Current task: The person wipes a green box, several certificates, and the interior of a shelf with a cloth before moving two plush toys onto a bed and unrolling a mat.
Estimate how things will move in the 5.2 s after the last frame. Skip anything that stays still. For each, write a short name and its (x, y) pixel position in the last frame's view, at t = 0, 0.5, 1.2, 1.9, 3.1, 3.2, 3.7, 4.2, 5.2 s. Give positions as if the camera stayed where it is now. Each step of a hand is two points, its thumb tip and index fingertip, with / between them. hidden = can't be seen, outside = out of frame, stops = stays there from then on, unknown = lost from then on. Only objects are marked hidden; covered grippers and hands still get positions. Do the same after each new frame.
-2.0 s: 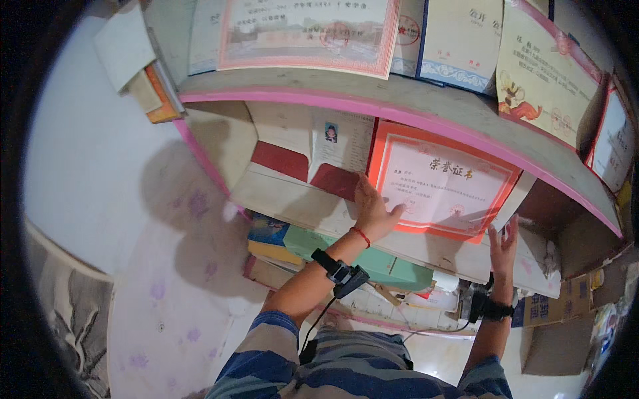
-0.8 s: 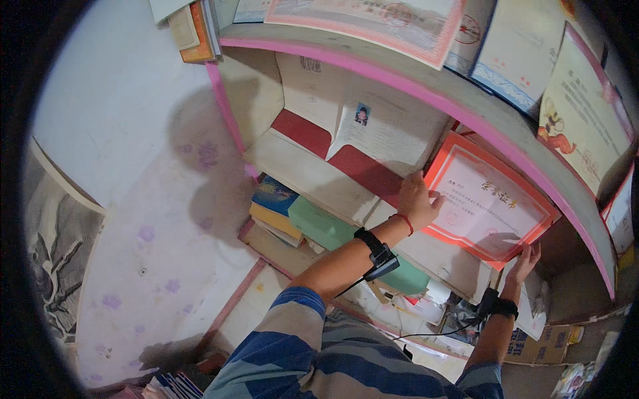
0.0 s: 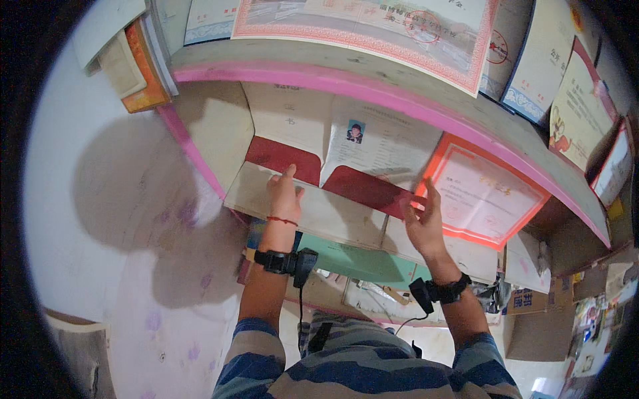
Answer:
open certificate folder with red pockets and photo: (329, 145) (329, 145) (329, 145) (330, 154) (466, 199) (464, 199) (451, 201) (455, 207) (477, 332)
left hand: (291, 164)/(282, 168) (301, 154)/(302, 165) (335, 185)/(337, 193) (326, 190)/(333, 196) (417, 218)/(405, 216) (420, 219)/(409, 217) (403, 202)/(366, 176) (404, 190)/(389, 174) (425, 309)/(426, 293)
right hand: (403, 203)/(429, 178) (413, 194)/(437, 170) (444, 118)/(448, 122) (419, 154)/(427, 141) (543, 207)/(544, 197) (537, 205)/(543, 197) (508, 217)/(511, 209) (516, 224)/(519, 218) (498, 376)/(502, 374)

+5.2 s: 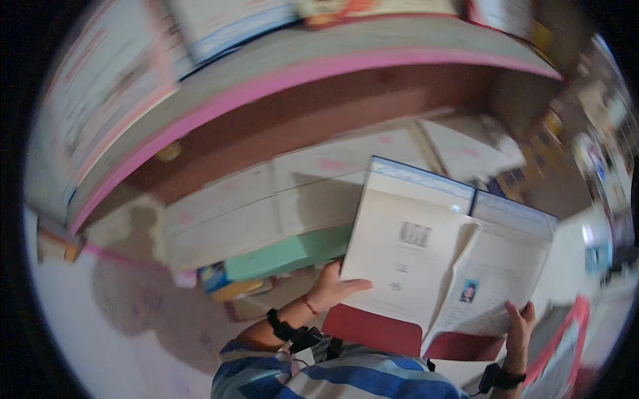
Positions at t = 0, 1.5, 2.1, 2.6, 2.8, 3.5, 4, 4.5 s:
open certificate folder with red pockets and photo: (449, 277) (518, 375) (505, 393) (514, 388) (525, 380) (563, 315) (555, 301) (568, 308)
left hand: (370, 284)/(367, 265) (535, 340)/(533, 334) (522, 366)/(520, 363) (528, 362)/(527, 358) (537, 352)/(536, 349) (568, 280)/(568, 278) (568, 272)/(568, 264) (542, 330)/(542, 329)
right hand: (510, 304)/(516, 296) outside outside outside outside (548, 337)/(543, 341) (538, 345)/(534, 351) outside

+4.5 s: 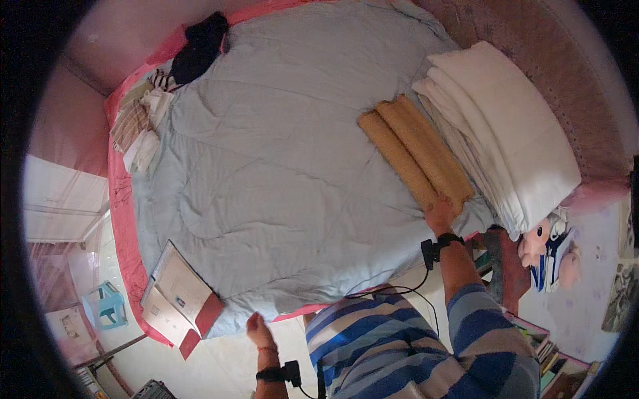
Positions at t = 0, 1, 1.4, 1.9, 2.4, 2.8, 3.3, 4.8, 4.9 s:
brown woven bamboo mat: (416, 158) (349, 191) (310, 162) (289, 214) (319, 198) (300, 208) (316, 193) (319, 210) (319, 210)
left hand: (255, 318)/(253, 315) (347, 259)/(363, 261) (264, 282)/(275, 271) (255, 291)/(240, 287) (326, 285)/(319, 276) (254, 275)/(247, 273) (178, 296)/(175, 294) (266, 339)/(266, 338) (267, 335)/(267, 333)
right hand: (426, 205)/(437, 191) (409, 261)/(410, 244) (470, 244)/(451, 218) (361, 234)/(366, 222) (294, 260)/(304, 253) (395, 203)/(399, 201) (495, 187)/(494, 185) (458, 201)/(457, 198) (457, 203)/(456, 199)

